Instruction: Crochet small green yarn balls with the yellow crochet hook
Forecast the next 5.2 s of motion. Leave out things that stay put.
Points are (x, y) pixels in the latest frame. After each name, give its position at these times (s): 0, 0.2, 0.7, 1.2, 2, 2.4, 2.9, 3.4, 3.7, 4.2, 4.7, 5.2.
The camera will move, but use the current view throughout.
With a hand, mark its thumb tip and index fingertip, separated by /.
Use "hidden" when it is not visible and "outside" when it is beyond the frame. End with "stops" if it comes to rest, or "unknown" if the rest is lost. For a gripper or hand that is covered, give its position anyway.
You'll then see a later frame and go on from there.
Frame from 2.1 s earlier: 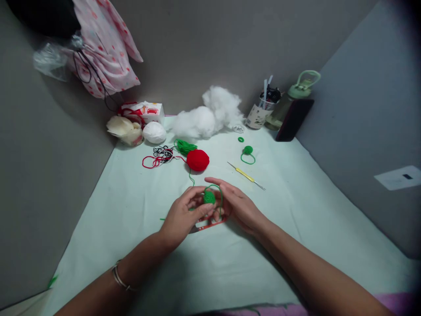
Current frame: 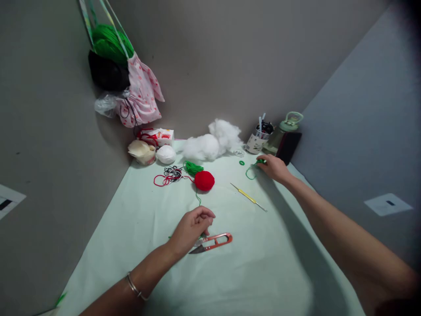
small green crocheted ball: (261, 162) (258, 160) (253, 155) stops
loose green yarn skein: (193, 168) (193, 168) (190, 167) (229, 158) (218, 206) (217, 218) (233, 196) (225, 240) (208, 173) stops
left hand: (217, 220)/(214, 219) (217, 221)/(214, 220) (217, 220)/(214, 220) (217, 222)/(214, 220) (205, 202)/(200, 196) (215, 214)/(208, 207) (157, 177)/(165, 180) (179, 185)/(182, 187) (195, 194)/(199, 200) (175, 183)/(182, 187) (156, 178)/(160, 179) (190, 194)/(189, 204)
right hand: (258, 165)/(254, 162) (248, 163)/(244, 156) (189, 165)/(190, 159) (221, 154)/(209, 152) (220, 199)/(215, 191) (217, 224)/(211, 202) (232, 198)/(231, 189) (222, 235)/(213, 225) (231, 200)/(227, 195) (218, 220)/(218, 229) (243, 188)/(243, 197) (233, 201)/(227, 198)

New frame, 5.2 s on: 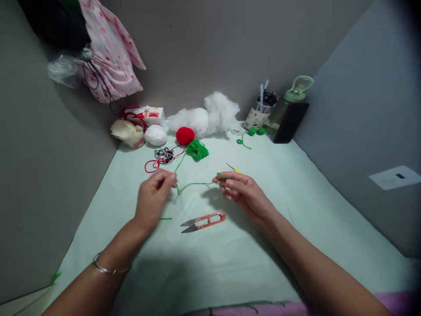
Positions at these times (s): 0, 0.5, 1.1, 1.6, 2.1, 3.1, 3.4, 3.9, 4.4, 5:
left hand: (178, 175)/(177, 186) (202, 189)/(203, 192) (208, 192)/(208, 198) (201, 188)/(200, 192) (205, 191)/(205, 195) (210, 201)/(213, 204) (207, 197)/(207, 199) (205, 196)/(205, 199) (208, 200)/(209, 201) (210, 197)/(205, 195)
right hand: (224, 180)/(218, 177) (216, 196)/(214, 193) (208, 202)/(207, 200) (224, 178)/(223, 178) (204, 205)/(208, 209) (206, 203)/(202, 186) (206, 206)/(201, 184) (207, 203)/(204, 184) (207, 200)/(211, 195) (208, 196)/(208, 193)

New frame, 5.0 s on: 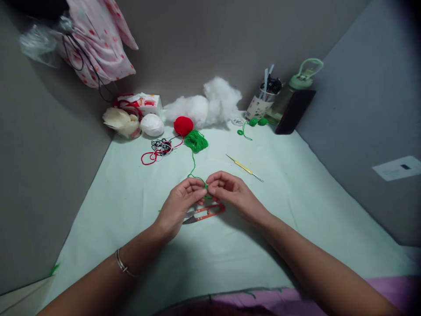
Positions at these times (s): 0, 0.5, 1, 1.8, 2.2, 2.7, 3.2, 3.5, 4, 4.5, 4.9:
yellow crochet hook: (243, 167) (243, 167) (243, 167) (242, 165) (238, 167) (247, 170) (236, 170) (235, 173) (227, 202) (232, 185) (237, 176)
left hand: (209, 189)/(204, 187) (211, 195)/(203, 188) (213, 195)/(206, 188) (211, 193)/(205, 188) (206, 187)/(200, 182) (203, 183)/(196, 178) (202, 181)/(195, 177) (201, 182)/(194, 177) (200, 180)/(193, 176) (203, 184)/(198, 178) (205, 185)/(201, 181)
right hand: (208, 188)/(207, 185) (205, 187)/(202, 184) (210, 183)/(210, 179) (236, 171)/(232, 163) (242, 170)/(235, 167) (241, 174)/(240, 170) (239, 165)/(229, 169) (239, 172)/(227, 176) (225, 199)/(208, 189) (230, 186)/(216, 185) (237, 174)/(225, 177)

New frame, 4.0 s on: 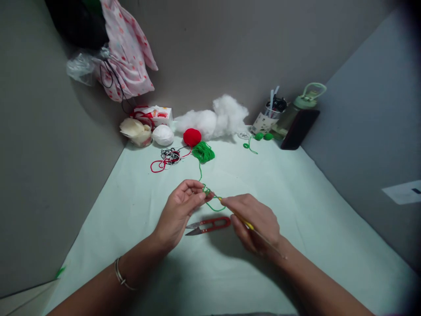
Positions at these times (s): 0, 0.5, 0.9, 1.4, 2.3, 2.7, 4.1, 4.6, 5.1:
yellow crochet hook: (239, 217) (243, 200) (248, 192) (245, 189) (251, 202) (253, 202) (269, 209) (269, 216) (278, 215)
left hand: (210, 192)/(203, 188) (212, 196)/(207, 190) (215, 197)/(210, 193) (215, 199)/(212, 195) (225, 209)/(215, 199) (183, 171)/(205, 190) (241, 226)/(229, 188) (231, 207)/(224, 187) (230, 207)/(228, 190)
right hand: (234, 213)/(219, 202) (239, 201)/(225, 198) (246, 188)/(234, 190) (241, 185)/(231, 189) (234, 197)/(222, 199) (237, 198)/(225, 203) (247, 202)/(235, 201) (240, 208)/(229, 204) (251, 206)/(240, 203)

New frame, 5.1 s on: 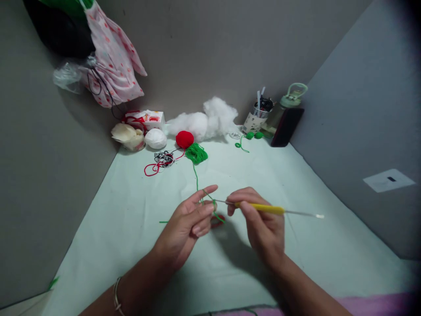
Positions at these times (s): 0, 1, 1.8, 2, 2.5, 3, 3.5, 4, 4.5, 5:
yellow crochet hook: (259, 207) (246, 243) (258, 201) (247, 245) (254, 208) (263, 197) (253, 196) (263, 206) (231, 239) (252, 200)
right hand: (239, 202)/(227, 199) (224, 217)/(213, 206) (243, 201)/(228, 206) (226, 221)/(211, 215) (230, 204)/(220, 203) (244, 194)/(233, 197) (241, 196)/(228, 201) (238, 204)/(226, 203) (222, 216)/(210, 208) (234, 199)/(222, 200)

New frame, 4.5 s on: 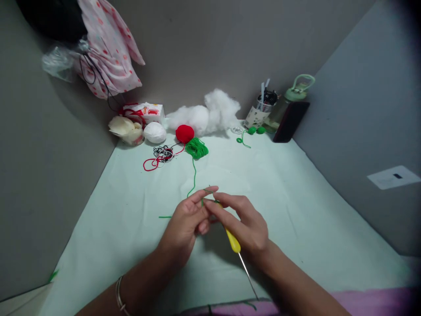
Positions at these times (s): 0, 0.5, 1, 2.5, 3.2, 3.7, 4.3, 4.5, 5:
yellow crochet hook: (231, 235) (254, 196) (236, 239) (260, 200) (254, 203) (264, 202) (260, 201) (231, 241) (255, 200)
right hand: (222, 212)/(210, 204) (235, 195)/(223, 196) (224, 216)/(210, 207) (240, 201)/(225, 200) (231, 199)/(221, 197) (241, 198)/(229, 196) (240, 201)/(226, 200) (221, 221)/(206, 212) (232, 198)/(220, 198)

